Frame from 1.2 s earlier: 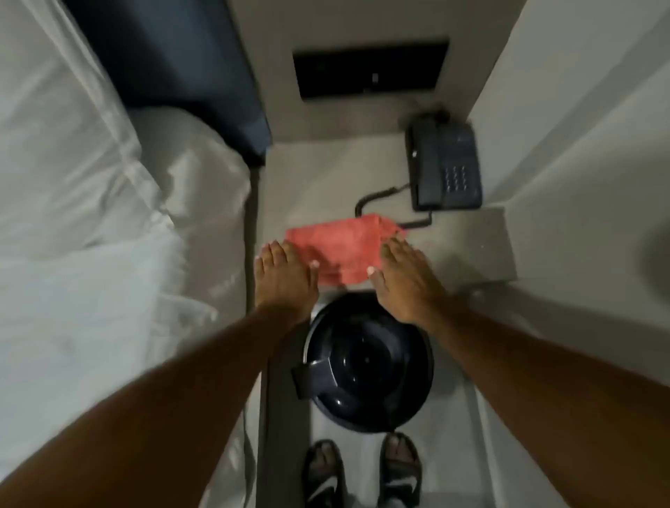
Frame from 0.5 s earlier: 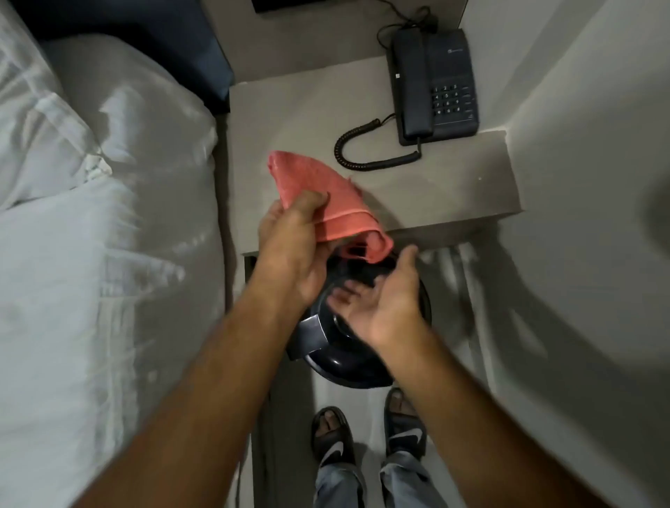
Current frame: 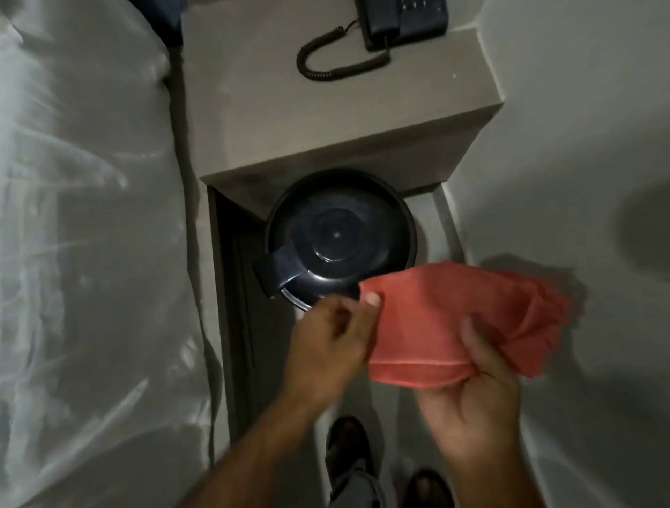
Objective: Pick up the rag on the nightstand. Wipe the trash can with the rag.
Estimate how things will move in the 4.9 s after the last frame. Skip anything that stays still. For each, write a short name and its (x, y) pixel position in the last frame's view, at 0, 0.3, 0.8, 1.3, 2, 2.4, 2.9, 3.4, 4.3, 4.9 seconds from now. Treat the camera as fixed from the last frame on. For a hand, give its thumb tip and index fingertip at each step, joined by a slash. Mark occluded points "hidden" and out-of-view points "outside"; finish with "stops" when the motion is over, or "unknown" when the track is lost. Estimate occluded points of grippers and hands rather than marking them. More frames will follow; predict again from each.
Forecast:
red rag: (461, 319) (454, 351) (414, 300) (420, 264) (364, 336) (376, 270) (389, 269) (345, 330) (424, 309) (446, 300)
black pedal trash can: (339, 241) (339, 241) (343, 264) (363, 291) (366, 287) (346, 293) (345, 298) (360, 293) (357, 291) (371, 308)
left hand: (375, 301)/(361, 317) (373, 327)/(361, 256) (352, 320)/(371, 256) (365, 296)/(374, 236) (358, 299)/(366, 233) (314, 311)/(326, 243) (311, 323)/(323, 250) (327, 316)/(349, 258) (339, 356)/(359, 288) (367, 365)/(381, 294)
right hand: (463, 324)/(450, 292) (456, 340)/(453, 326) (420, 296)/(407, 284) (408, 275)/(410, 258) (363, 349)/(346, 337) (357, 296)/(371, 263) (367, 284)/(369, 258) (335, 352)/(330, 334) (419, 303)/(418, 286) (447, 304)/(446, 285)

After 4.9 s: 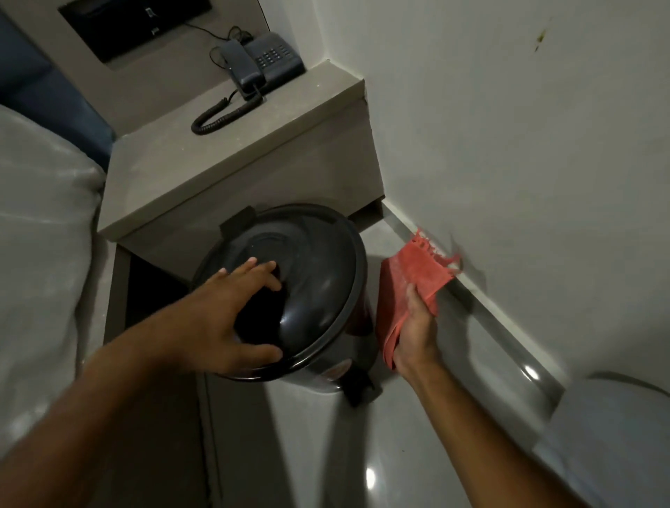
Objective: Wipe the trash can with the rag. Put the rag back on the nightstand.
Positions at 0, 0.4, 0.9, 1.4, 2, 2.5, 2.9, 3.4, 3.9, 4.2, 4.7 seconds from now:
red rag: (410, 285) (390, 291) (320, 243) (313, 248) (312, 229) (331, 266) (375, 305) (410, 252) hidden hidden (100, 58)
black pedal trash can: (291, 299) (296, 289) (272, 305) (273, 303) (271, 301) (268, 300) (267, 293) (245, 252) hidden hidden hidden
left hand: (284, 364)/(289, 269) (257, 328)/(248, 241) (205, 342)/(188, 268) (203, 347)/(194, 262) (208, 348)/(197, 261) (209, 347)/(196, 263) (233, 336)/(214, 249) (336, 342)/(290, 267) unknown
right hand: (408, 284)/(405, 271) (384, 278)/(380, 272) (295, 232)/(299, 221) (291, 246)/(293, 250) (291, 225)/(286, 250) (311, 269)/(314, 259) (348, 321)/(352, 307) (454, 216)/(427, 199) unknown

